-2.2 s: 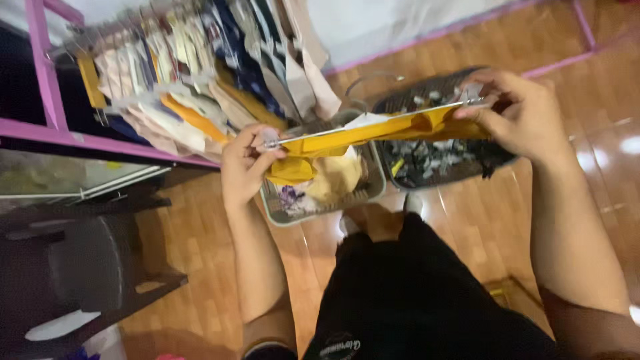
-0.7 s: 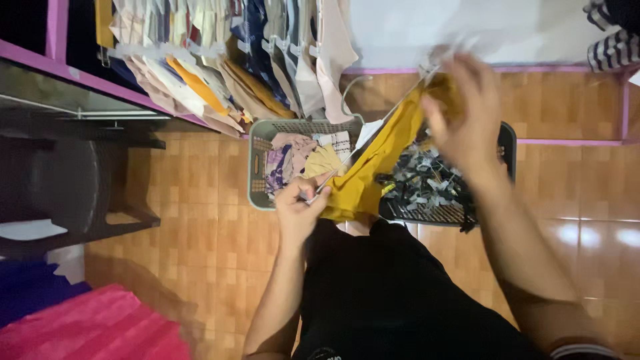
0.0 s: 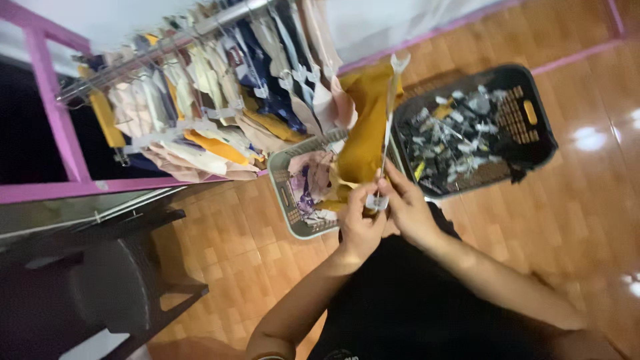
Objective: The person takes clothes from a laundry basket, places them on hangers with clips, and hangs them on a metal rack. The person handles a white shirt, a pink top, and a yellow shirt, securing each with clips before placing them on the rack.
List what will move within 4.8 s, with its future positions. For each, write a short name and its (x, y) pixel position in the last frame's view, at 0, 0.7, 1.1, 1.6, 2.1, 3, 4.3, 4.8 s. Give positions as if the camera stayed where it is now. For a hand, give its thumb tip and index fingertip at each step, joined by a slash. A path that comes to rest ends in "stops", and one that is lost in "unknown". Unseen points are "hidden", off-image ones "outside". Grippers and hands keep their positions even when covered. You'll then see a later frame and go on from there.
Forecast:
mustard yellow garment: (366, 125) (384, 108) (374, 37) (331, 1) (315, 4) outside stops
metal hanger with clear clips: (388, 130) (381, 115) (370, 62) (347, 22) (326, 22) (334, 6) stops
left hand: (384, 202)/(373, 190) (405, 187)/(396, 144) (404, 114)/(387, 69) (372, 62)/(353, 16) (342, 58)/(328, 33) (332, 66)/(326, 46) (361, 192)/(361, 184) (317, 131)/(314, 122)
right hand: (380, 185)/(380, 159) (388, 168)/(394, 137) (383, 97)/(382, 69) (352, 45)/(351, 19) (340, 53)/(344, 26) (335, 67)/(331, 34) (381, 197)/(378, 162) (321, 140)/(310, 111)

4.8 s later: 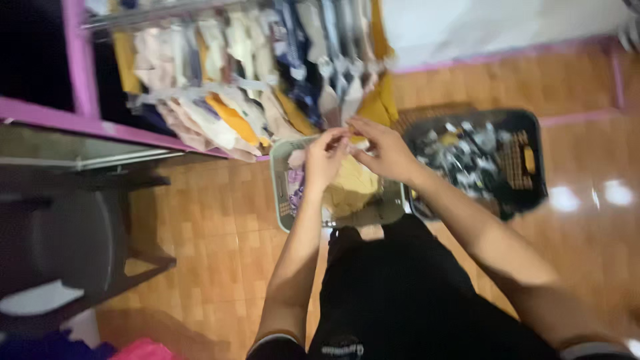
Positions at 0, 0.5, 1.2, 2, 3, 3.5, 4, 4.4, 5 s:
left hand: (349, 141)/(349, 131) (237, 38)/(218, 14) (224, 2)/outside (223, 9)/outside (242, 23)/(240, 32) (240, 24)/(243, 33) (242, 25)/(244, 34) (240, 19)/(233, 18) (249, 35)/(240, 26)
right hand: (354, 153)/(352, 122) (268, 38)/(256, 6) outside (233, 7)/outside (216, 1)/outside (211, 4)/outside (217, 6)/outside (232, 14)/outside (248, 12)/outside

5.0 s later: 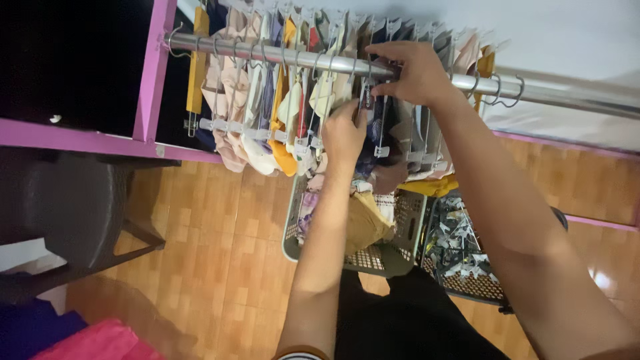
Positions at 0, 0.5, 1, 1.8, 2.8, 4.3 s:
left hand: (361, 111)/(354, 99) (363, 119)/(356, 102) (365, 130)/(354, 104) (420, 272)/(423, 255) (470, 349)/(473, 337) (430, 293)/(433, 286)
right hand: (374, 96)/(369, 49) (371, 99)/(367, 51) (368, 98)/(368, 52) (425, 279)/(433, 258) (486, 354)/(485, 334) (453, 273)/(458, 266)

